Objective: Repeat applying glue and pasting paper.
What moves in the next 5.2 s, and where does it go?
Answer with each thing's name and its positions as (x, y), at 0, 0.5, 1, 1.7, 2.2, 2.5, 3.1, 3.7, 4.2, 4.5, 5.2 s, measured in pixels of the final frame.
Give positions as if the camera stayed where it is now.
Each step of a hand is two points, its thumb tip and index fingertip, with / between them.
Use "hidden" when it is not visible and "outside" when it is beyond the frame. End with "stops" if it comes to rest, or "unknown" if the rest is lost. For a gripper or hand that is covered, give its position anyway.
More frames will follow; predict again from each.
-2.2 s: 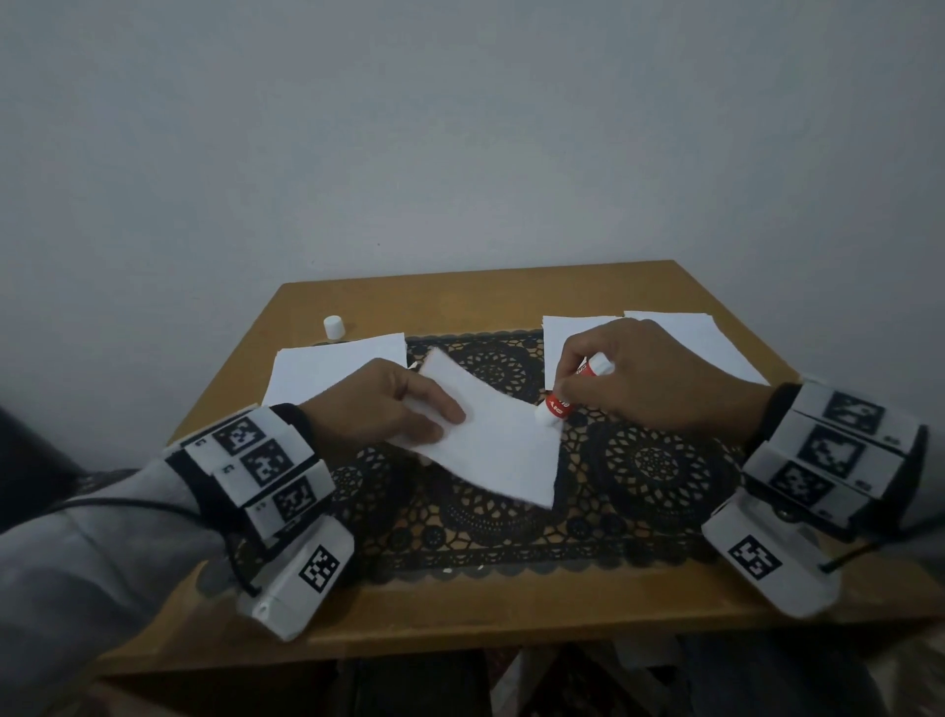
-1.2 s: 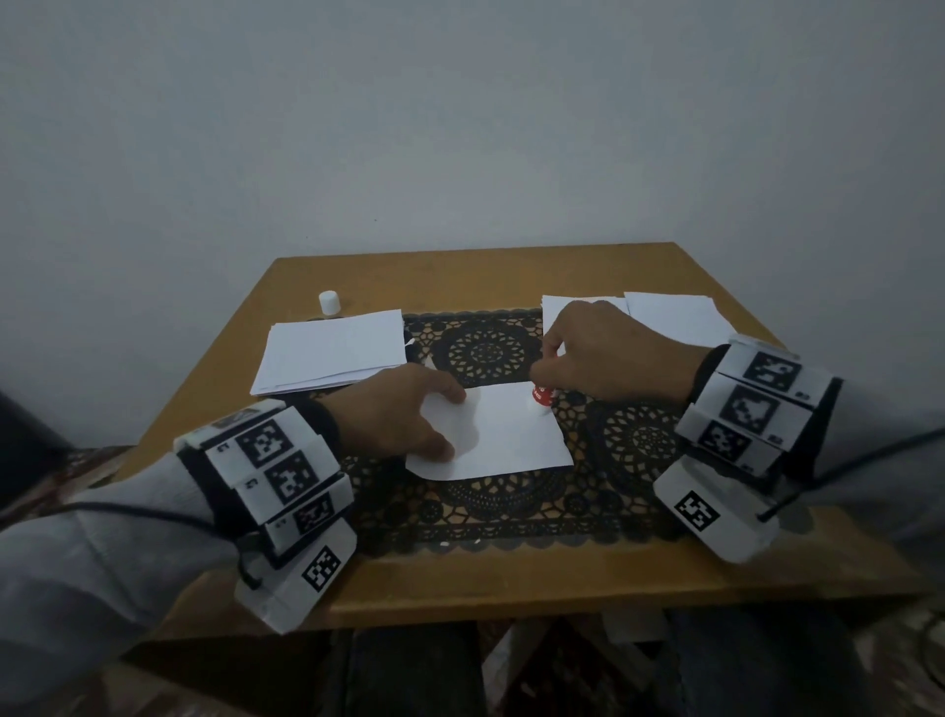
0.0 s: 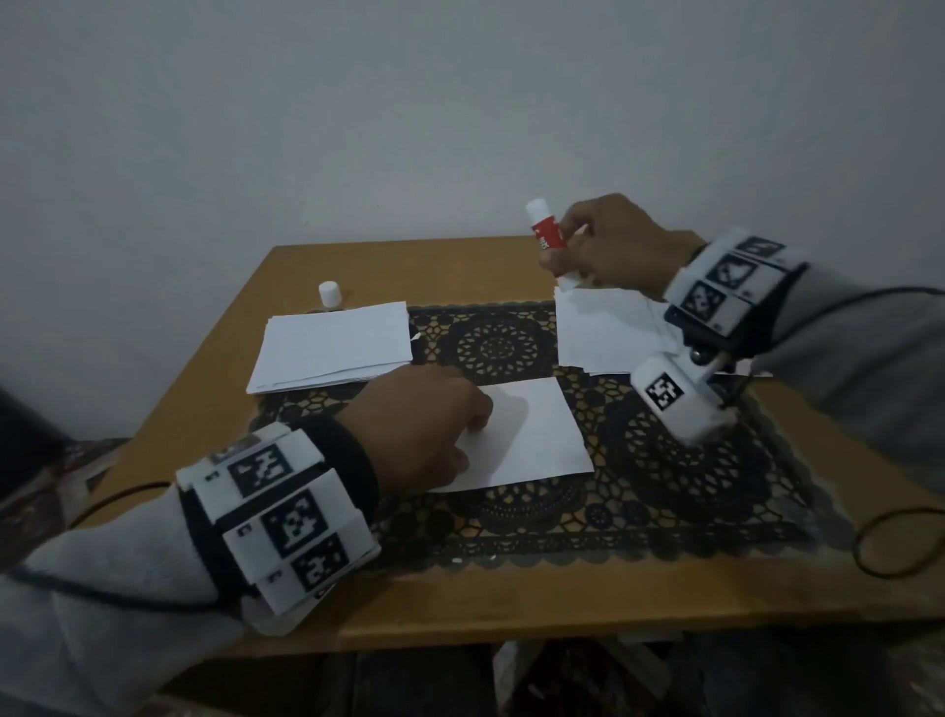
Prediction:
red and white glue stick: (551, 241) (522, 262) (543, 258) stops
white paper sheet: hidden hidden hidden (707, 322) (556, 309) (508, 356) (490, 419) (491, 429) (491, 436) stops
left hand: (477, 451)/(490, 418) (471, 430)/(482, 429) (464, 412)/(479, 429) (460, 407)/(482, 427) (456, 328)/(457, 286) (425, 349)/(415, 359) (422, 401)/(386, 431) (419, 422)/(383, 444) (425, 429)/(391, 447) (430, 427)/(401, 433) (441, 447)/(425, 434)
right hand: (533, 263)/(548, 252) (523, 287)/(543, 266) (642, 293)/(653, 273) (714, 322)/(731, 328) (602, 245)/(616, 255) (567, 311)/(576, 321) (545, 391)/(577, 403) (544, 400)/(578, 411) (543, 403)/(578, 413) (542, 410)/(580, 412) (513, 476)/(563, 436)

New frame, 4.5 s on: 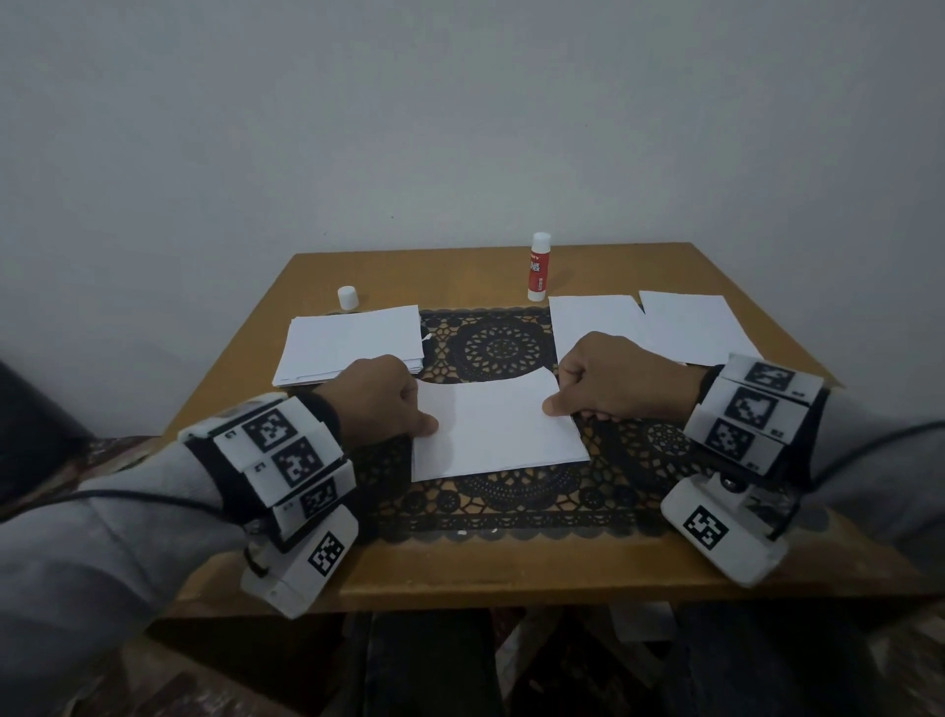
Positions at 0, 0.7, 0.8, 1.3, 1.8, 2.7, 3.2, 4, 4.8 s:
left hand: (439, 418)/(413, 421) (449, 435)/(435, 423) (448, 436)/(434, 424) (448, 434)/(435, 422) (459, 451)/(463, 397) (493, 540)/(458, 439) (536, 508)/(509, 415) (477, 477)/(478, 398) (477, 453)/(469, 398)
right hand: (542, 404)/(578, 406) (515, 462)/(561, 428) (552, 457)/(598, 425) (501, 477)/(509, 385) (526, 458)/(524, 381) (539, 445)/(525, 378) (539, 448)/(524, 378) (538, 447)/(524, 380) (518, 455)/(531, 386)

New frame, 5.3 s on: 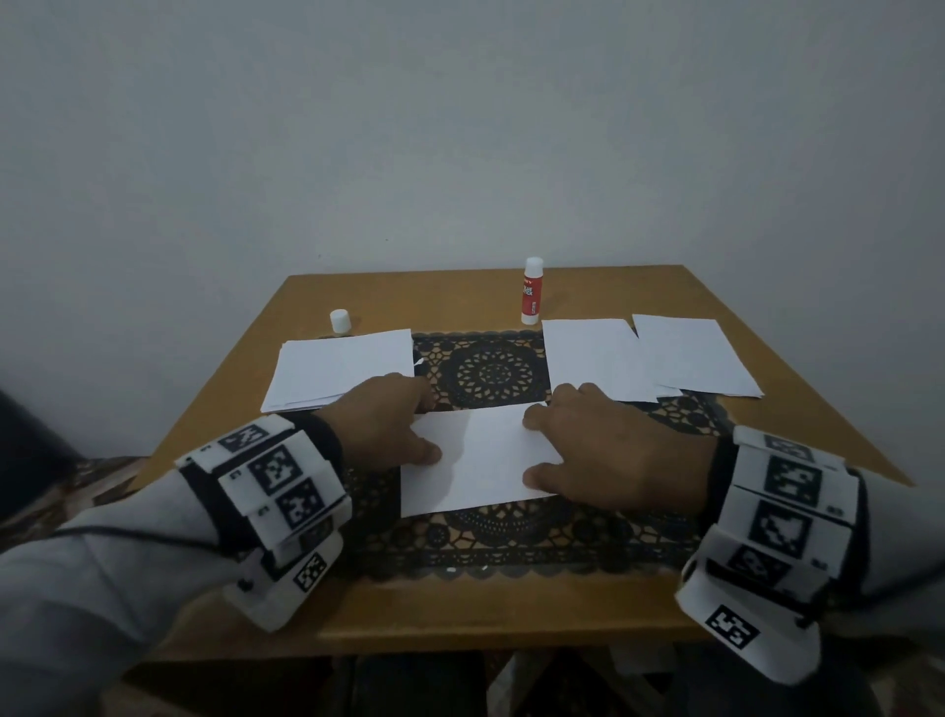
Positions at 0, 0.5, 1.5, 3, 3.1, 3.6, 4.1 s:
white paper sheet: (483, 457) (449, 410) (347, 362) stops
white paper sheet: (595, 358) (595, 358) (595, 358) (595, 358) (595, 358) (607, 356) (557, 379)
left hand: (445, 448)/(432, 410) (388, 370)/(383, 371) (315, 371)/(300, 364) (580, 393)/(584, 358) (579, 395)/(585, 357) (575, 377)/(574, 363) (513, 383)/(523, 385)
right hand: (517, 473)/(526, 425) (511, 390)/(535, 400) (401, 341)/(414, 350) (635, 305)/(629, 321) (636, 304)/(631, 320) (636, 302)/(633, 316) (628, 309)/(630, 323)

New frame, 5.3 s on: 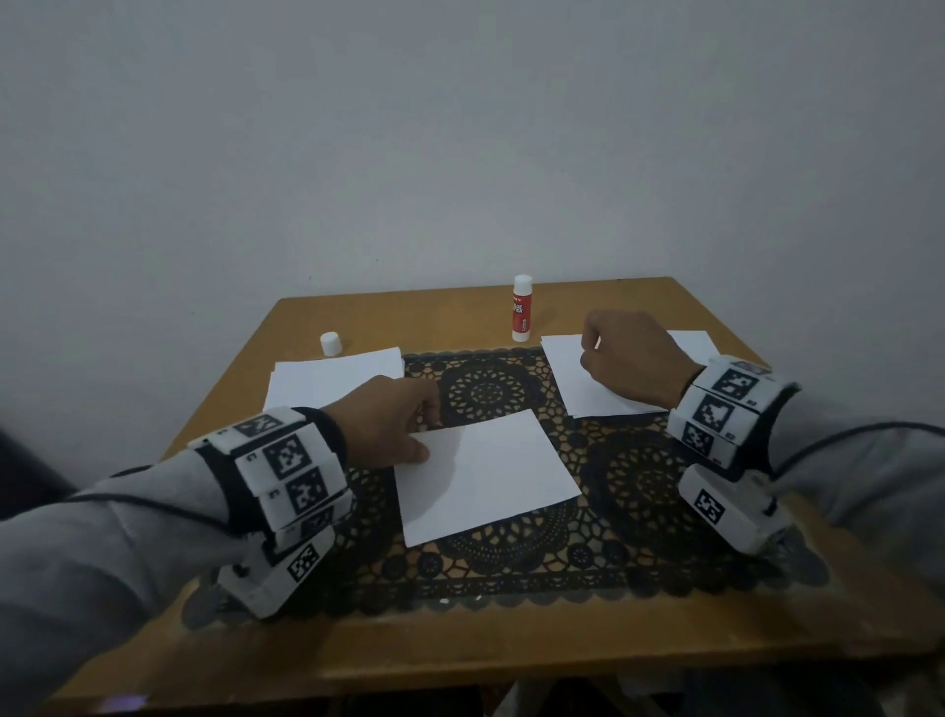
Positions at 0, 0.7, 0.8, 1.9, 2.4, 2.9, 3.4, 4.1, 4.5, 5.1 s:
red and white glue stick: (521, 308) (522, 308) (523, 303) (407, 407) (404, 412) (441, 402) (524, 385) (520, 389) (523, 389) (535, 405)
left hand: (433, 447)/(437, 419) (422, 436)/(434, 452) (417, 437)/(433, 452) (439, 537)/(451, 481) (443, 538)/(460, 470) (450, 551)/(466, 469) (449, 506)/(453, 493) (460, 497)/(463, 478) stops
right hand: (588, 348)/(591, 348) (510, 323)/(521, 319) (514, 320)/(522, 317) (385, 394)/(410, 391) (385, 404)/(399, 388) (418, 396)/(433, 377) (505, 378)/(522, 365) (495, 385)/(519, 367) (500, 380)/(527, 359) (513, 394)/(545, 374)

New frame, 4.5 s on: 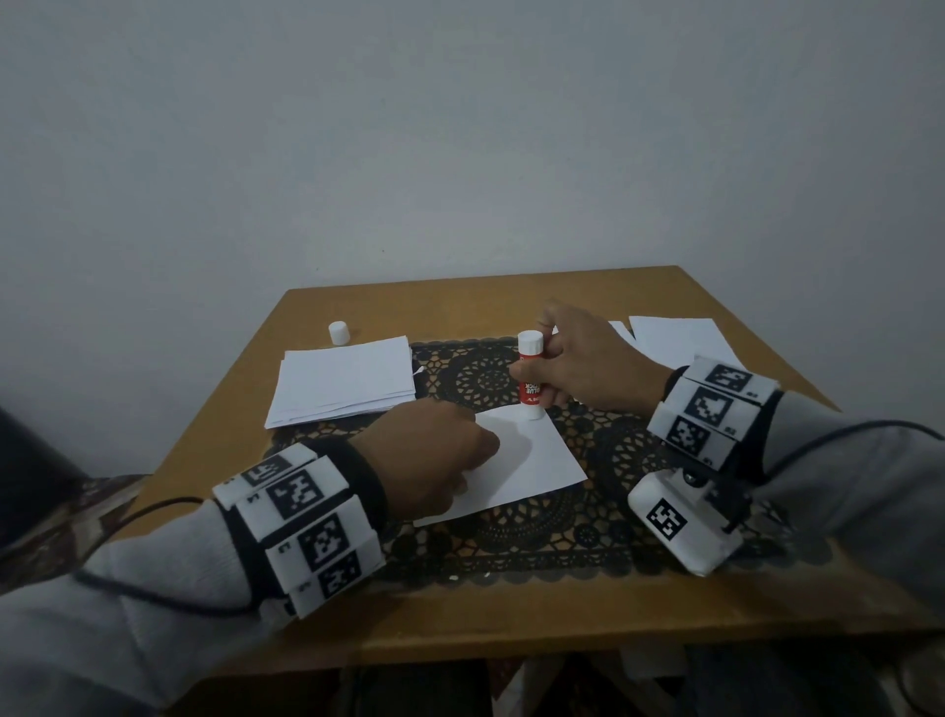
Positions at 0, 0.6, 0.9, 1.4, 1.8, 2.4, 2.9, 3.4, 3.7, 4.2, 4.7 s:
red and white glue stick: (530, 374) (541, 392) (554, 428) (582, 370) (601, 384) (558, 363) (503, 338) (492, 373) (497, 396) (514, 454) (547, 444)
white paper sheet: (499, 460) (499, 460) (499, 460) (490, 460) (488, 451) (468, 453) (462, 456) (465, 456) (466, 457) (466, 453) (462, 474)
left hand: (470, 477)/(471, 461) (470, 477)/(473, 459) (470, 479)/(475, 458) (484, 473)/(469, 411) (481, 443)/(467, 417) (454, 448)/(468, 404) (469, 470)/(468, 409) (470, 467)/(470, 405) (470, 468)/(469, 405) (462, 421)/(459, 363) (420, 406)/(464, 403)
right hand: (507, 365)/(534, 344) (520, 379)/(551, 359) (531, 418)/(557, 392) (563, 352)/(580, 349) (573, 370)/(595, 363) (535, 351)/(552, 350) (489, 326)/(505, 324) (483, 361)/(493, 359) (483, 384)/(498, 383) (492, 442)/(505, 436) (516, 423)/(536, 431)

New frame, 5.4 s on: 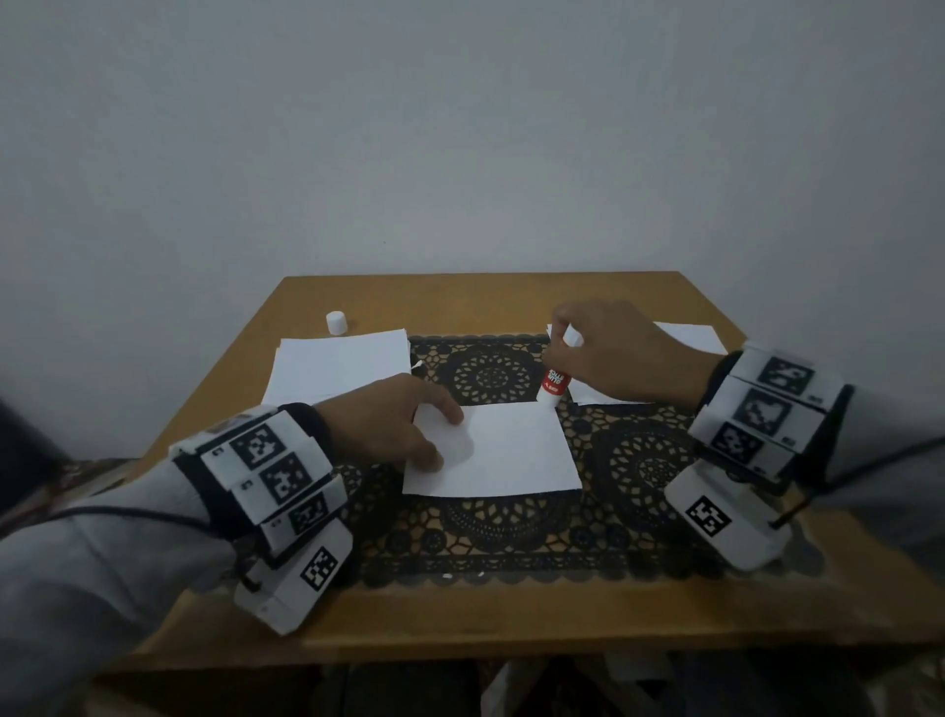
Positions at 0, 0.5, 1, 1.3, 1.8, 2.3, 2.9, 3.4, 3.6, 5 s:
red and white glue stick: (560, 368) (544, 399) (594, 438) hidden (510, 249) (503, 273) (543, 274) stops
white paper sheet: (691, 339) (691, 339) (691, 339) (691, 339) (691, 339) (691, 339) (691, 339) (691, 339) (700, 346) (579, 319)
left hand: (444, 457)/(464, 420) (455, 469)/(468, 424) (455, 470)/(466, 426) (457, 471)/(468, 426) (463, 468)/(475, 425) (463, 466)/(475, 425) (457, 472)/(470, 429) (457, 470)/(470, 429) (457, 471)/(470, 428) (475, 362)/(464, 319)
right hand: (541, 345)/(560, 350) (530, 376)/(546, 378) (560, 431)/(578, 431) (613, 344)/(595, 345) (506, 287)/(519, 273) (513, 310)/(530, 288) (658, 381)/(666, 353) (665, 387)/(662, 367) (666, 384)/(661, 368) (617, 252)/(628, 261)

